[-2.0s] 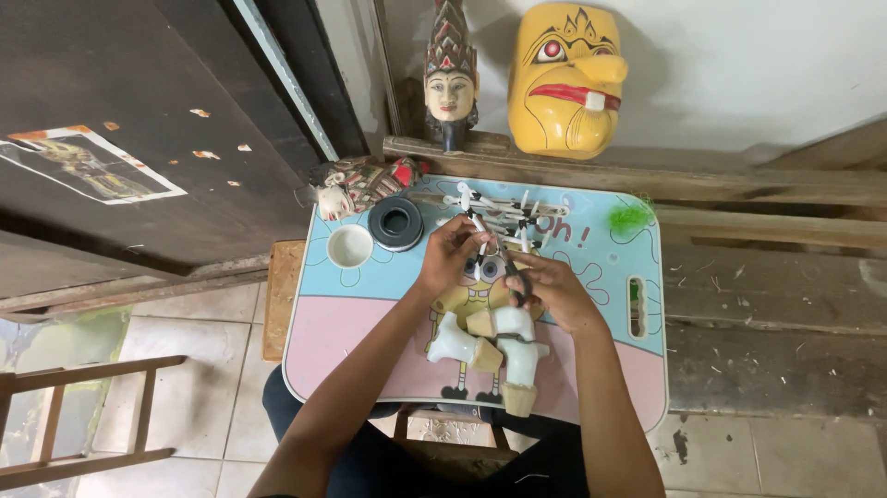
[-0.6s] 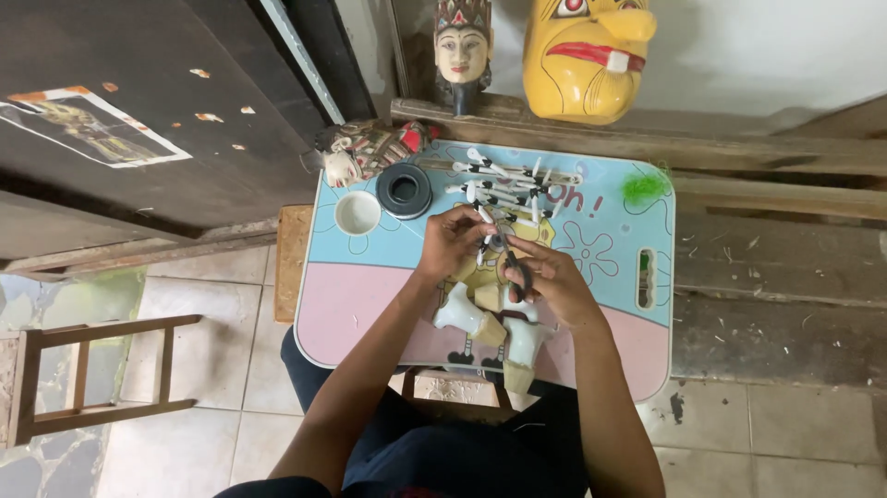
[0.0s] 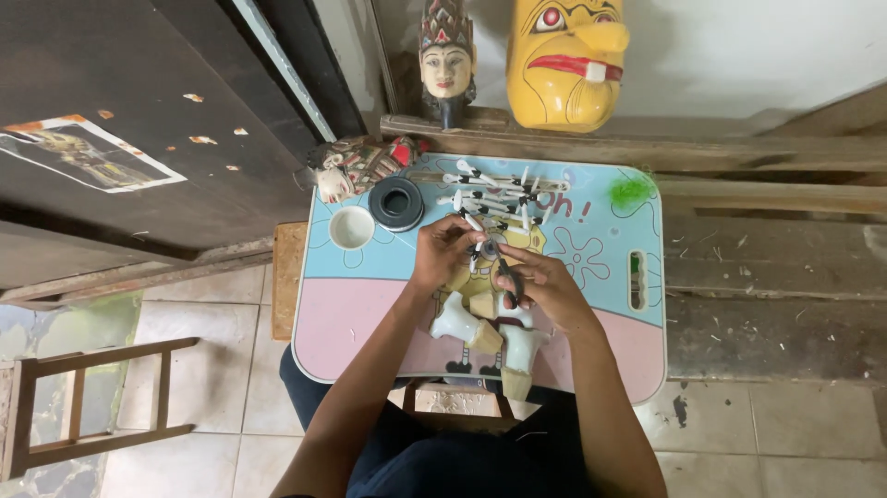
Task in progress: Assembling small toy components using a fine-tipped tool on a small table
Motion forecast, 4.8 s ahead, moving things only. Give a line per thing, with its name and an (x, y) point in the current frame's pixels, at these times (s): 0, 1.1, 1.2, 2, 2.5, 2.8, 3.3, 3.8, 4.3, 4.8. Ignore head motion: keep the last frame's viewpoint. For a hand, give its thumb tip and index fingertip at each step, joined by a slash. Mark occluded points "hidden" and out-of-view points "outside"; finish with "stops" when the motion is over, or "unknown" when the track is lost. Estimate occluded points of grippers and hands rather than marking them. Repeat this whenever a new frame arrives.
black-handled scissors: (506, 273) (521, 261) (519, 264) (508, 267) (502, 262) (505, 258) (545, 257) (562, 263) (576, 277) (576, 277)
left hand: (489, 237)/(478, 229) (495, 218)/(484, 212) (490, 215)/(478, 212) (487, 217)/(477, 214) (487, 219)/(482, 213) (489, 218)/(483, 211) (487, 217)/(479, 215) (491, 221)/(479, 219) (493, 221)/(484, 219) (493, 225)/(489, 227)
right hand: (498, 284)/(496, 250) (508, 263)/(506, 233) (511, 264)/(509, 232) (513, 260)/(502, 238) (507, 254)/(499, 229) (508, 254)/(502, 229) (536, 266)/(553, 232) (561, 269)/(566, 250) (483, 243)/(494, 221) (497, 238)/(498, 224)

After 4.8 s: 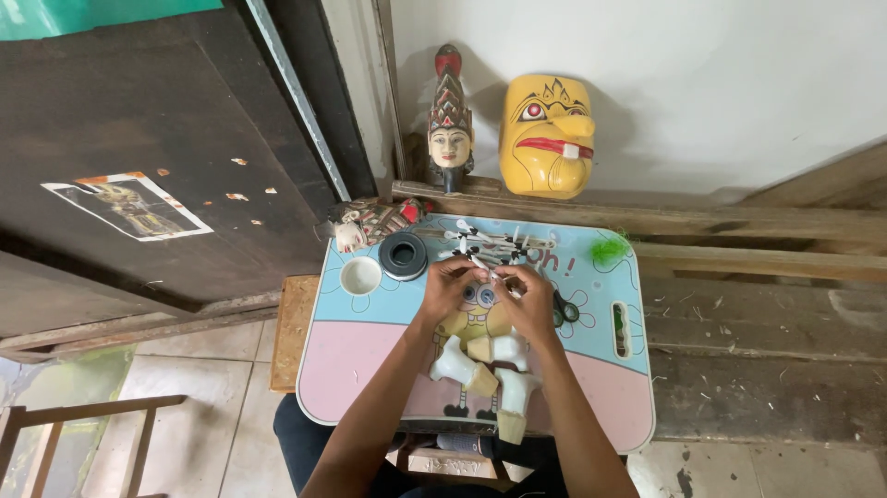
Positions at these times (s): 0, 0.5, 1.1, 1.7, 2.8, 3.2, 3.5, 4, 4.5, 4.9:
white wooden puppet torso: (463, 368) (463, 368) (463, 368) (463, 368) (468, 335) stops
white wooden puppet torso: (499, 350) (499, 350) (499, 350) (499, 350) (498, 318) stops
white wooden puppet torso: (514, 403) (514, 403) (514, 403) (514, 403) (517, 371) stops
left hand: (490, 269)/(486, 271) (486, 264)/(482, 252) (469, 253)/(465, 240) (464, 253)/(467, 246) (462, 256)/(468, 253) (463, 256)/(469, 253) (460, 254)/(468, 250) (475, 258)/(479, 251) (493, 272)/(493, 262) (492, 270)/(495, 262)
right hand: (494, 281)/(494, 269) (499, 266)/(497, 257) (505, 259)/(504, 253) (519, 283)/(512, 273) (480, 314)/(479, 303) (468, 299)/(472, 293) (469, 303)/(476, 295) (492, 283)/(493, 275) (506, 269)/(502, 265) (516, 264)/(514, 262)

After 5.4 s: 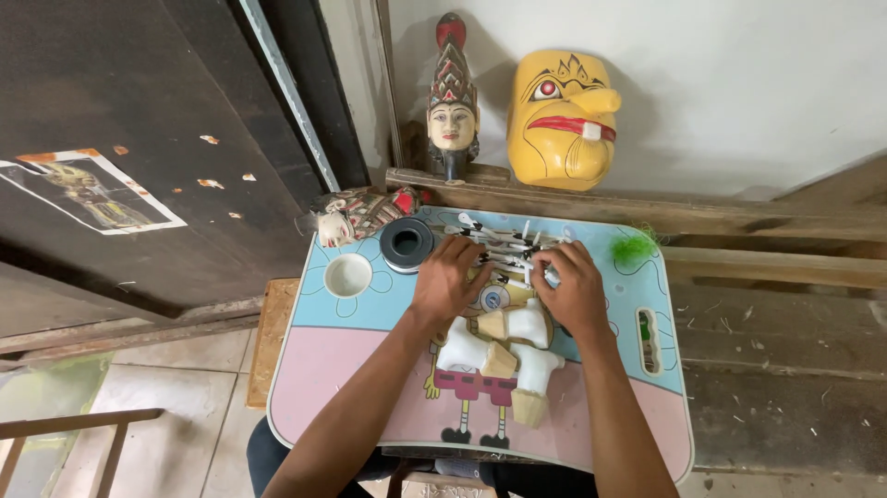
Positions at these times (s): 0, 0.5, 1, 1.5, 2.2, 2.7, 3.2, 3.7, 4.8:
black thread spool: (407, 243) (407, 243) (387, 263) stops
left hand: (489, 262)/(484, 252) (494, 263)/(473, 242) (491, 269)/(475, 256) (473, 250)/(473, 252) (471, 248)/(466, 249) (460, 246)/(460, 245) stops
right hand: (539, 262)/(535, 263) (551, 261)/(548, 262) (572, 257)/(569, 258) (580, 251)/(577, 251) (583, 257)/(584, 258) (590, 253)/(589, 251) (584, 257)/(587, 253) (585, 257)/(590, 255) (595, 254)/(599, 254)

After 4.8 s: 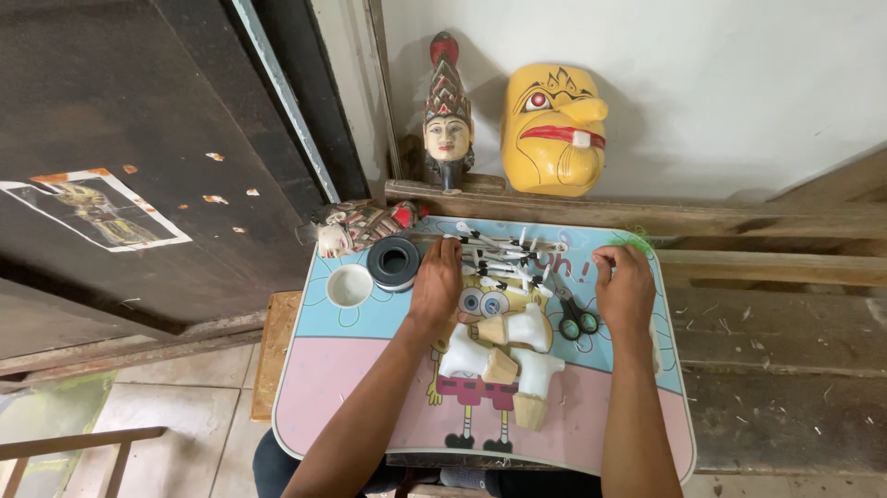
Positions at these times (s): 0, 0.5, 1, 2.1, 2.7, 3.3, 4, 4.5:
black-handled scissors: (572, 308) (572, 308) (572, 308) (572, 308) (572, 308) (577, 294) (500, 288) (492, 285)
right hand: (595, 257)/(598, 257) (595, 258)/(598, 259) (594, 258)/(597, 260) (586, 260)/(590, 259) (585, 305)/(585, 292) (576, 313)/(585, 291) (506, 296)/(497, 257) (491, 300)/(492, 253)

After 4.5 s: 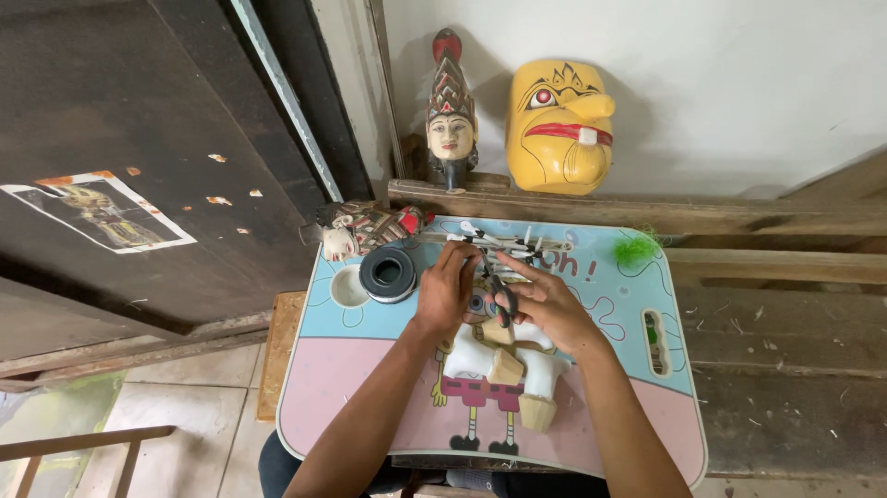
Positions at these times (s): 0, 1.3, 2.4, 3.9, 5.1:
black-handled scissors: (498, 288) (498, 289) (499, 289) (509, 256) (500, 280)
right hand: (497, 302)/(498, 255) (494, 308)/(488, 266) (496, 301)/(490, 265) (494, 271)/(508, 243) (489, 289)/(493, 304)

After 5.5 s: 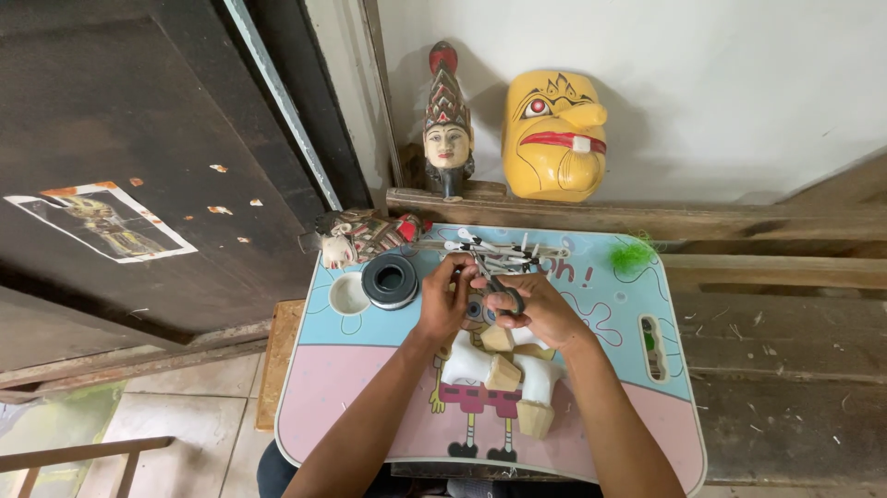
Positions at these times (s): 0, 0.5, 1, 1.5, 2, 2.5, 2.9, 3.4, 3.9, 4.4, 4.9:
black-handled scissors: (495, 285) (497, 289) (498, 289) (500, 290) (500, 290) (503, 288) (508, 293) (502, 289) (505, 291) (502, 288) (520, 263)
right hand: (484, 295)/(488, 308) (488, 305)/(487, 305) (491, 310)/(482, 292) (493, 308)/(484, 292) (493, 309)/(483, 294) (498, 301)/(486, 292) (508, 299)/(494, 303) (497, 305)/(485, 292) (499, 312)/(488, 287) (495, 309)/(484, 290) (503, 282)/(503, 258)

